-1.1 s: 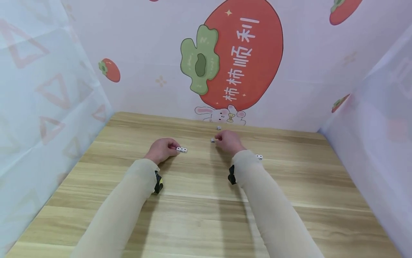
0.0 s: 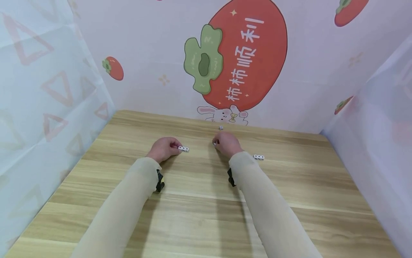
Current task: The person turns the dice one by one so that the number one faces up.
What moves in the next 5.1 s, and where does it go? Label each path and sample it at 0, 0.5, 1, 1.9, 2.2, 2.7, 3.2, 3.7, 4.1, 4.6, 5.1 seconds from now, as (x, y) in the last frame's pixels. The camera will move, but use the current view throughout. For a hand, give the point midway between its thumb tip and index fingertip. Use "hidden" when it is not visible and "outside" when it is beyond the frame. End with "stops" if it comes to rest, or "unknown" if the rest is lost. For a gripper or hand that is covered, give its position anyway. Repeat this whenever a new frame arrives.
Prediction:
small white die: (215, 143) (217, 144) (221, 145) (224, 147) stops
right hand: (211, 145) (213, 146) (217, 147) (219, 148) stops

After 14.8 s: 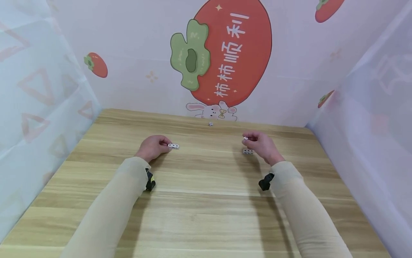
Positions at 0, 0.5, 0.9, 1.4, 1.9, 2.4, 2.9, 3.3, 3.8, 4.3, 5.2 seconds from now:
small white die: (246, 138) (253, 141) (256, 145) (255, 151) stops
right hand: (240, 139) (247, 142) (253, 146) (252, 153) stops

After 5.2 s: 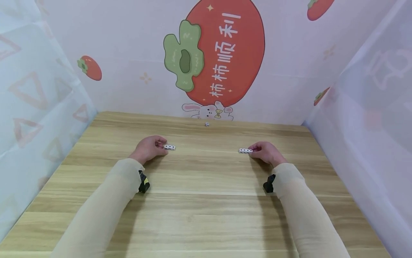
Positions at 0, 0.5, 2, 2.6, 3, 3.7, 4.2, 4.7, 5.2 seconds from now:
small white die: (207, 124) (207, 124) (207, 124) hidden hidden hidden (208, 135) stops
left hand: (163, 148) (161, 142) (201, 131) (207, 129) (210, 130) (206, 133) (204, 135) stops

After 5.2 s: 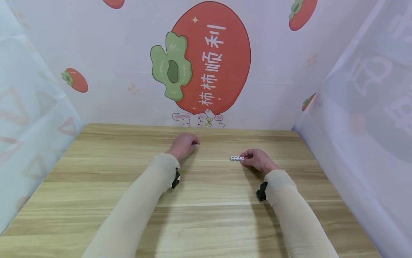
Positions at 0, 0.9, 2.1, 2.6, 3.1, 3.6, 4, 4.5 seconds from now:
small white die: (197, 145) (189, 147) (182, 149) stops
left hand: (195, 145) (187, 147) (181, 150) (182, 151) stops

